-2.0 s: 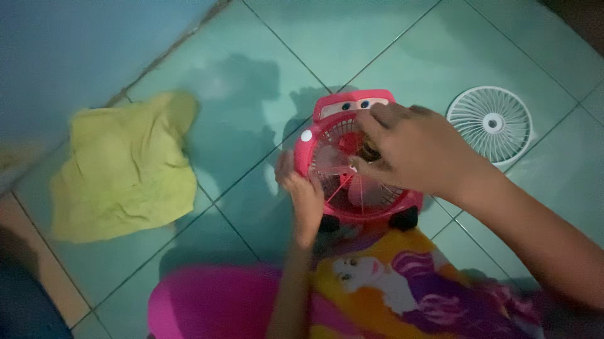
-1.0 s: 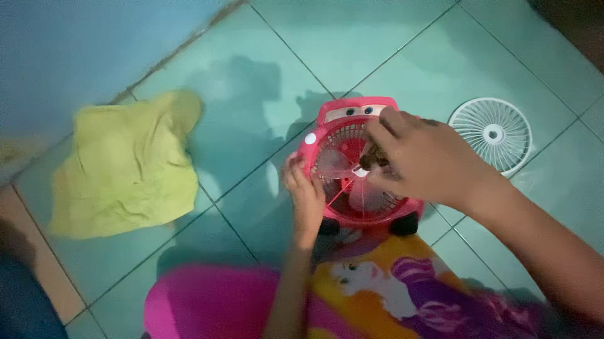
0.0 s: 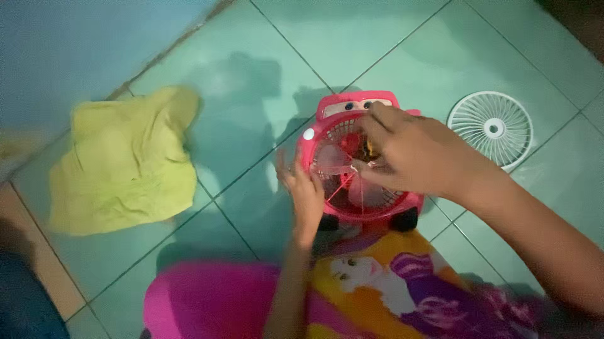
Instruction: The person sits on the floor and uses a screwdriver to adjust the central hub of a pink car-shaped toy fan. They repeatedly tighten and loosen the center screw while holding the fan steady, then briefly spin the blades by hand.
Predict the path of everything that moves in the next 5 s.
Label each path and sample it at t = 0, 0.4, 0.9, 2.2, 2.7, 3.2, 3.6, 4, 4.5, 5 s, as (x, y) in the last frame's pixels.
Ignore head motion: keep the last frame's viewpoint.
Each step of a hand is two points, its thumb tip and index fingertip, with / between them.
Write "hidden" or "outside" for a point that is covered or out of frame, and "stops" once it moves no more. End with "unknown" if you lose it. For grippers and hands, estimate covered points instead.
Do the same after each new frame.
black and yellow screwdriver: (371, 148) (375, 149) (377, 144) (397, 156) (389, 159) (401, 166) (399, 163) (395, 161) (387, 160) (384, 157)
pink car-shaped toy fan: (361, 163) (362, 164) (363, 162) (385, 180) (382, 176) (373, 176) (372, 166) (372, 164) (374, 172) (374, 172)
left hand: (314, 171)/(297, 148) (314, 168)/(297, 146) (314, 169)/(299, 151) (333, 171)/(321, 154) (340, 176)/(320, 147) (372, 188)/(360, 163) (374, 177)/(352, 169) (377, 176)/(358, 166) (378, 183)/(360, 171) (378, 185)/(359, 176)
right hand: (354, 163)/(367, 123) (361, 158)/(374, 116) (369, 156)/(383, 120) (397, 180)/(388, 150) (383, 152)/(388, 136) (385, 162)/(395, 151) (399, 171)/(419, 148) (382, 164)/(384, 159) (381, 154)/(393, 137) (384, 175)/(384, 133)

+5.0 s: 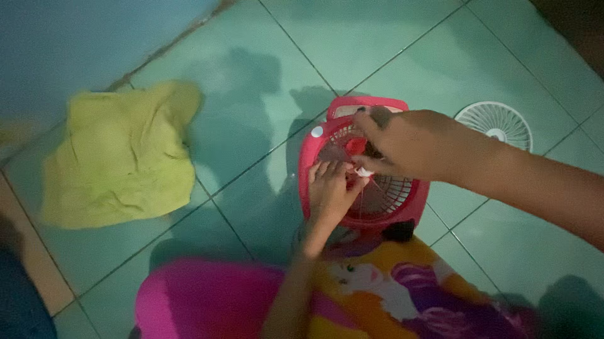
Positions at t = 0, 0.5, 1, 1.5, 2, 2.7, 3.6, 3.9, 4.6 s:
black and yellow screwdriver: (374, 149) (371, 162) (375, 151) (379, 150) (378, 146) (371, 157) (382, 152) stops
left hand: (367, 180)/(350, 171) (365, 183)/(333, 151) (320, 170)/(283, 153) (320, 165)/(308, 151) (317, 162)/(289, 148) (317, 164)/(297, 144) (317, 164)/(303, 147) (317, 168)/(295, 148) (316, 165)/(305, 144)
right hand: (372, 165)/(374, 126) (363, 179)/(357, 136) (369, 169)/(367, 121) (374, 166)/(372, 117) (373, 163)/(379, 123) (376, 173)/(359, 131) (375, 166)/(378, 124) (375, 171)/(371, 127) (372, 165)/(384, 118)

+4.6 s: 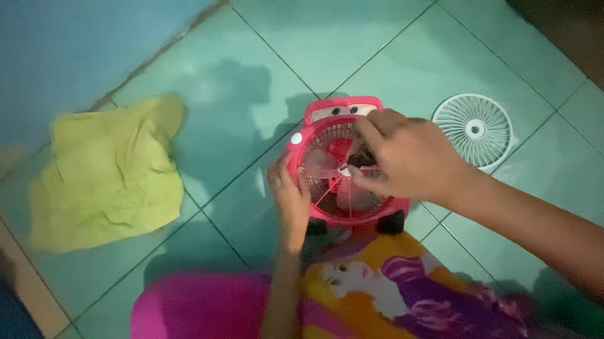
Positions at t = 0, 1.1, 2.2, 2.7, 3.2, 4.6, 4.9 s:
left hand: (301, 171)/(289, 150) (300, 169)/(273, 158) (301, 174)/(286, 155) (301, 170)/(277, 155) stops
right hand: (352, 170)/(361, 123) (350, 163)/(361, 121) (350, 154)/(370, 131) (354, 161)/(363, 126) (348, 168)/(357, 125) (364, 160)/(378, 131) (360, 165)/(363, 134)

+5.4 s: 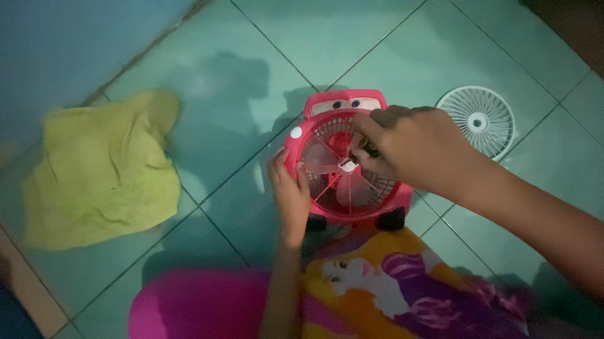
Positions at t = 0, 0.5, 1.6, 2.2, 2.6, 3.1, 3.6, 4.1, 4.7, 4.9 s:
left hand: (300, 165)/(286, 148) (301, 166)/(281, 147) (301, 166)/(273, 149) (301, 165)/(287, 149) (303, 163)/(286, 153) (299, 167)/(283, 148) (302, 166)/(270, 149) (301, 164)/(282, 148) (299, 168)/(285, 150) (299, 167)/(287, 152)
right hand: (360, 158)/(368, 130) (361, 171)/(348, 136) (360, 150)/(365, 128) (362, 163)/(371, 127) (364, 164)/(363, 131) (364, 168)/(364, 122) (357, 169)/(359, 134) (352, 173)/(355, 133) (370, 173)/(363, 132) (370, 176)/(356, 146)

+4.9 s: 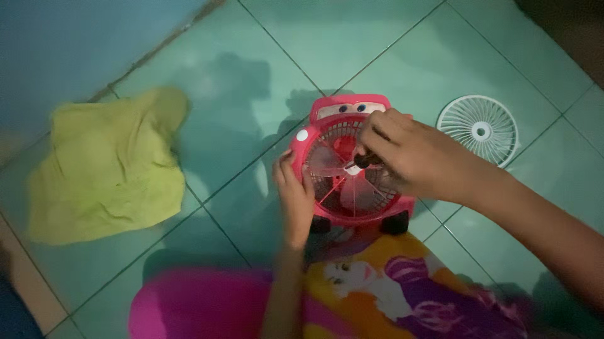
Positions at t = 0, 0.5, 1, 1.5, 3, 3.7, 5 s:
right hand: (376, 178)/(363, 148) (373, 162)/(382, 121) (374, 153)/(388, 119) (365, 153)/(392, 134) (360, 161)/(371, 145) (377, 179)/(386, 150) (352, 185)/(374, 164)

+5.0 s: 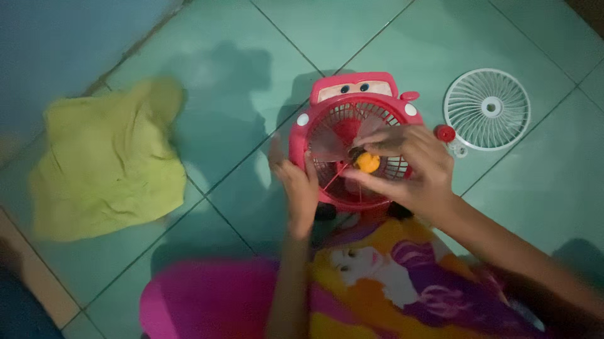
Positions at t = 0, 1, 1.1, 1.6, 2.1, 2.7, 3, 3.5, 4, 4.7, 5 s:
black and yellow screwdriver: (362, 159) (373, 154) (372, 151) (380, 152) (381, 129) (372, 133) (379, 132) (396, 142) (483, 143) (439, 179) (440, 176)
left hand: (308, 153)/(281, 140) (307, 153)/(286, 133) (307, 155)/(277, 137) (308, 154)/(291, 135) (311, 150)/(294, 129) (356, 163)/(343, 150) (353, 162)/(342, 147) (349, 161)/(346, 151) (348, 161)/(349, 149) stops
right hand: (351, 176)/(373, 153) (364, 168)/(385, 134) (365, 164)/(385, 134) (371, 155)/(375, 145) (389, 125)/(399, 110) (371, 146)/(376, 114) (361, 147)/(372, 124) (403, 168)/(401, 131) (493, 154)/(508, 150) (439, 192)/(459, 180) (440, 184)/(460, 170)

